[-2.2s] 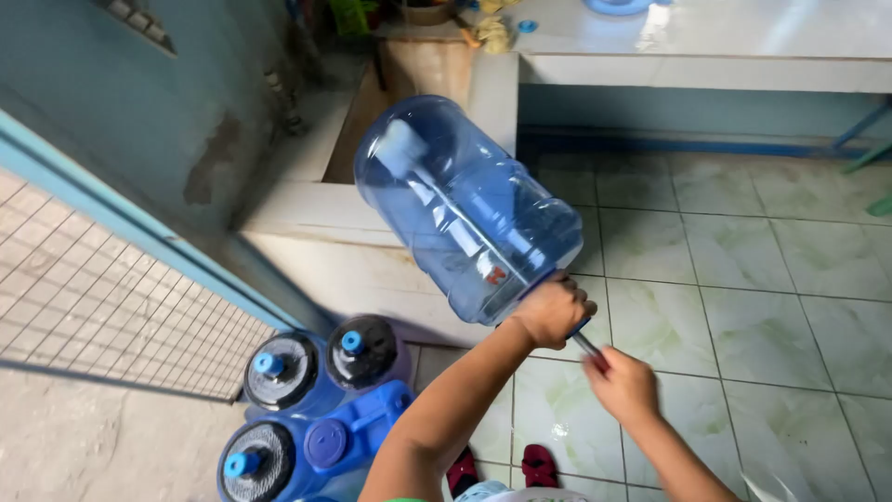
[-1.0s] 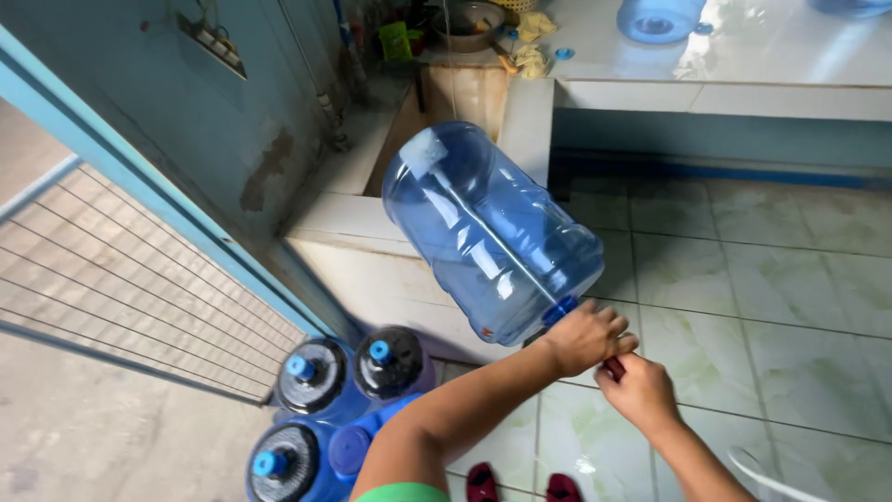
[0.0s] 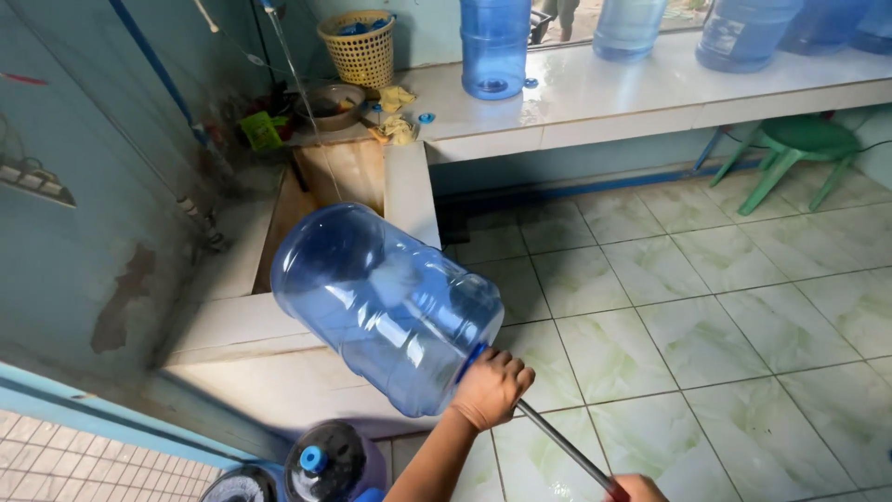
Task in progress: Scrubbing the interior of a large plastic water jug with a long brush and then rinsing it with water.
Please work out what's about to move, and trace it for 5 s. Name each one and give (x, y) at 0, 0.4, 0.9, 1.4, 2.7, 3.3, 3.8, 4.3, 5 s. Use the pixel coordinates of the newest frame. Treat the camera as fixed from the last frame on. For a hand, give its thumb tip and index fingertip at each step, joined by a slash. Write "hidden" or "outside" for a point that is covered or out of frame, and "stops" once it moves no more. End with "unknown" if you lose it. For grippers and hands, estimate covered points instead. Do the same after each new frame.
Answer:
large clear blue water jug: (387, 307) (382, 316) (390, 306) (387, 315) (379, 289) (358, 309) (362, 299) (345, 305) (333, 312)
long metal brush with red grip: (507, 395) (496, 390) (491, 380) (440, 343) (487, 351) (488, 358) (462, 354) (443, 345) (459, 354)
left hand: (509, 396)/(518, 383) (500, 404)/(509, 384) (510, 401)/(514, 385) (509, 397)/(518, 377) (498, 370)/(509, 354) (488, 379)/(495, 360) (479, 365)/(484, 356) (471, 373)/(479, 361) (463, 376)/(466, 348)
right hand: (593, 496)/(599, 493) (596, 488)/(599, 479) (575, 468)/(592, 474) (534, 432)/(551, 432) (582, 441)/(604, 451) (583, 421)/(613, 437) (564, 438)/(587, 445) (537, 409)/(561, 420) (569, 393)/(587, 394)

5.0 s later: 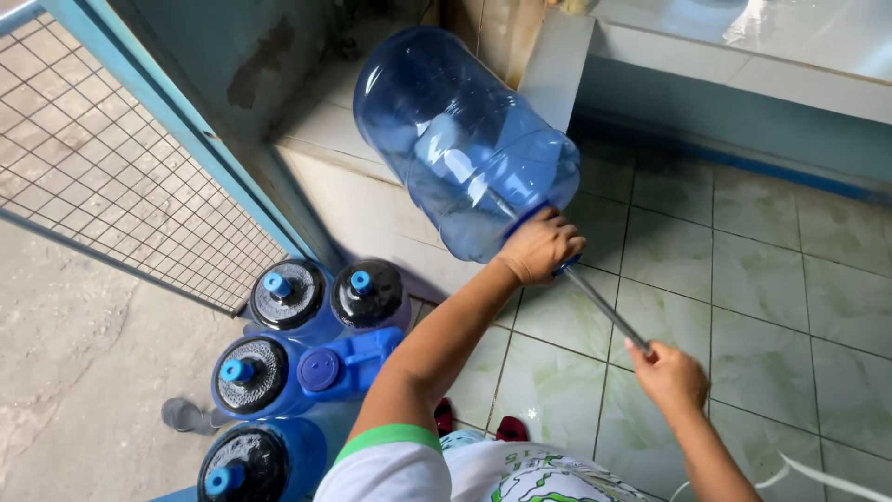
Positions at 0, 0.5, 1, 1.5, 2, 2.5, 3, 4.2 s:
long metal brush with red grip: (549, 254) (544, 257) (555, 274) (576, 294) (624, 253) (602, 288) (636, 286) (583, 315)
left hand: (552, 271)/(572, 249) (559, 261)/(570, 250) (561, 258)/(573, 248) (543, 267)/(564, 249) (564, 244)/(584, 229) (576, 252)/(598, 228) (581, 266)/(604, 243) (545, 275)/(578, 256)
right hand: (636, 344)/(653, 355) (598, 365)/(620, 390) (584, 364)/(604, 395) (641, 368)/(660, 390) (729, 303)/(737, 322) (644, 354)/(659, 378) (694, 318)/(707, 355) (606, 365)/(618, 397)

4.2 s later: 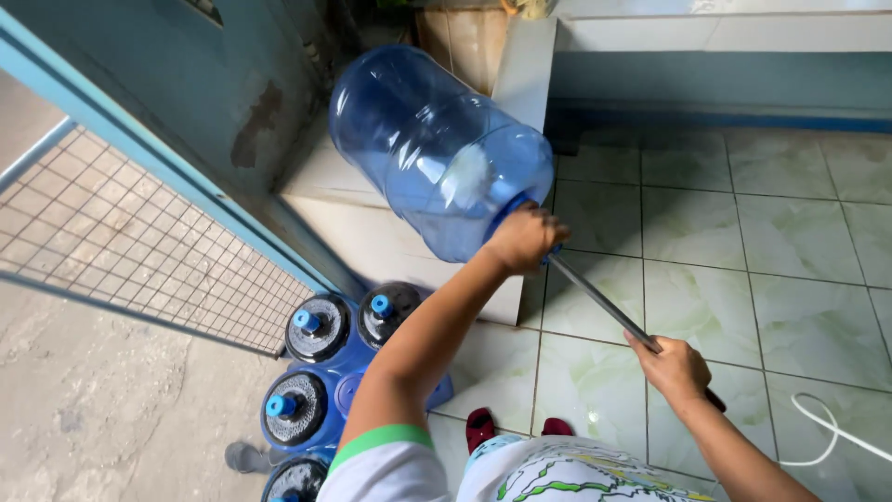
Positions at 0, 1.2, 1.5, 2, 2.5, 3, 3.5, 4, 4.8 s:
large clear blue water jug: (442, 153) (434, 178) (429, 166) (432, 159) (420, 154) (421, 170) (410, 156) (395, 152) (430, 179)
long metal brush with red grip: (592, 293) (549, 267) (564, 295) (586, 316) (579, 313) (581, 300) (577, 268) (461, 157) (437, 222)
left hand: (540, 263)/(565, 238) (549, 270)/(565, 246) (541, 245)/(549, 229) (545, 227)/(548, 212) (520, 207)/(524, 197) (510, 218)/(517, 181) (498, 199)/(504, 184) (495, 172)/(474, 149) (469, 231)/(465, 190)
right hand: (626, 337)/(647, 366) (592, 316)/(618, 337) (594, 336)/(597, 370) (623, 369)/(645, 400) (626, 360)/(642, 388) (628, 357)/(661, 378) (652, 351)/(652, 303) (473, 252)/(516, 220) (447, 241)/(469, 249)

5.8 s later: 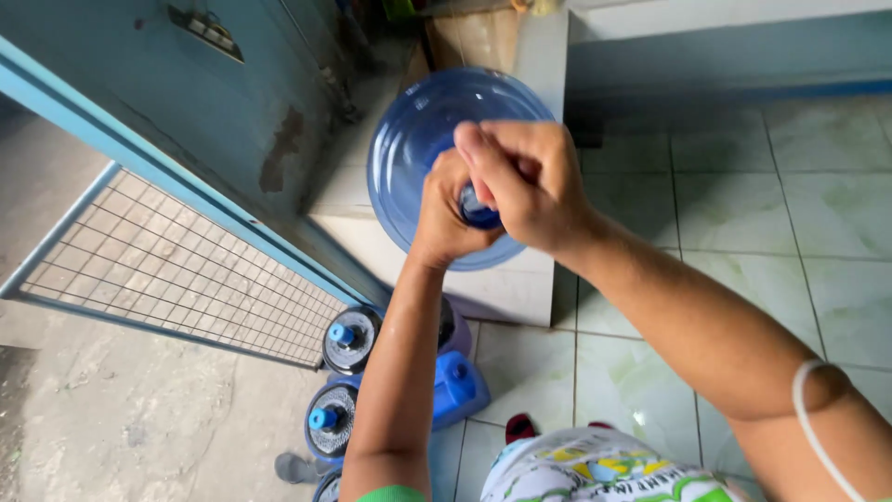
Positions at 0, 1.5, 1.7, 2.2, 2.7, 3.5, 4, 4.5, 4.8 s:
large clear blue water jug: (460, 165) (471, 169) (472, 172) (474, 173) (478, 175) (476, 173) (471, 169) (469, 174) (461, 172)
long metal brush with red grip: (484, 195) (494, 202) (495, 203) (502, 212) (506, 212) (511, 210) (499, 194) (496, 197) (494, 207)
left hand: (510, 209)/(500, 171) (501, 198)/(489, 190) (515, 219)/(504, 191) (515, 220)/(500, 194) (522, 220)/(506, 193) (521, 216)/(513, 185) (499, 220)/(486, 199) (508, 215)/(492, 182) (506, 209)/(489, 187)
right hand: (465, 137)/(490, 190) (472, 180)/(497, 219) (481, 155)/(502, 204) (494, 201)/(493, 213) (508, 194)/(514, 222) (502, 186)/(512, 211) (463, 160)/(496, 200) (470, 162)/(495, 201) (480, 203)/(489, 220)

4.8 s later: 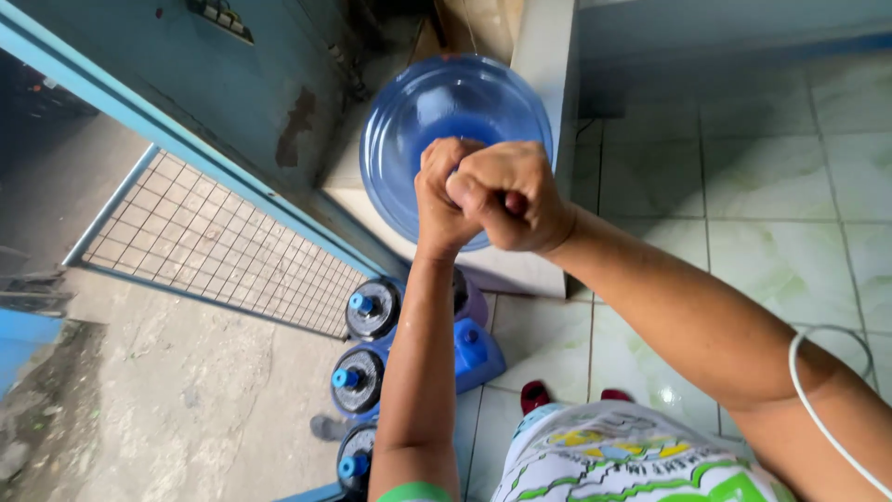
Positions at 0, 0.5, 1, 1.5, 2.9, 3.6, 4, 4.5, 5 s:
large clear blue water jug: (456, 151) (458, 147) (452, 154) (443, 154) (439, 135) (449, 144) (439, 151) stops
long metal brush with red grip: (481, 188) (475, 178) (482, 183) (470, 176) (462, 155) (464, 164) (456, 179) stops
left hand: (504, 188)/(486, 165) (512, 180)/(492, 162) (511, 187)/(493, 158) (476, 165)/(467, 150) (479, 147)/(466, 135) (486, 171)/(469, 158) (485, 173)/(464, 150) (471, 170)/(455, 148) (475, 177)/(459, 156)
right hand: (464, 185)/(478, 202) (475, 158)/(490, 179) (490, 192)/(505, 201) (449, 169)/(465, 192) (458, 130)/(482, 168) (428, 145)/(465, 171) (455, 182)/(468, 200) (441, 172)/(459, 189) (446, 161)/(461, 182)

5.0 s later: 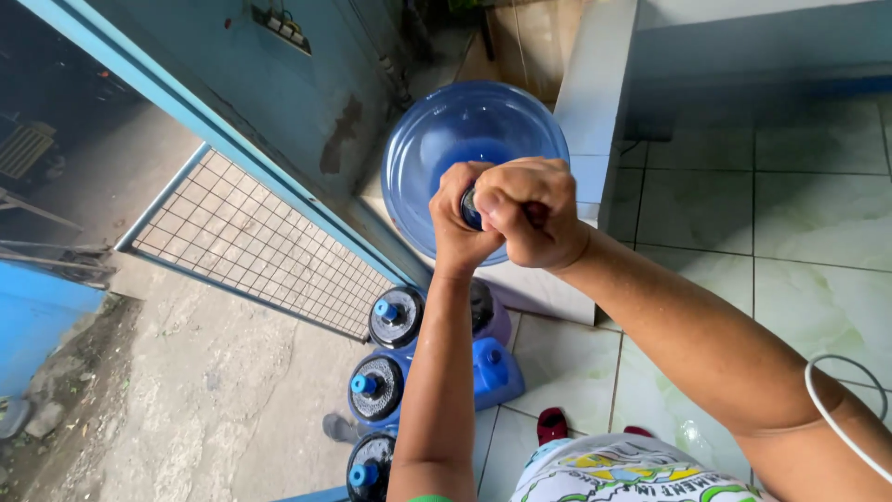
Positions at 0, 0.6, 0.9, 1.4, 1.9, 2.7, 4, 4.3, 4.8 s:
large clear blue water jug: (475, 173) (475, 169) (476, 172) (474, 167) (479, 165) (480, 169) (508, 160) (537, 171) (537, 182)
long metal brush with red grip: (488, 206) (489, 196) (484, 205) (494, 200) (489, 204) (492, 202) (569, 197) (629, 227) (607, 233)
left hand: (512, 205)/(498, 183) (518, 198)/(499, 176) (513, 192)/(497, 174) (521, 199)/(504, 174) (513, 192)/(500, 171) (513, 188)/(502, 178) (597, 204)/(587, 167) (667, 251)/(683, 227) (664, 278)/(690, 247)
right hand: (485, 194)/(498, 214) (495, 164)/(511, 201) (490, 191)/(501, 215) (497, 192)/(510, 214) (478, 198)/(494, 210) (466, 191)/(491, 214) (610, 175)/(592, 191) (750, 287)/(739, 263) (691, 296)/(708, 292)

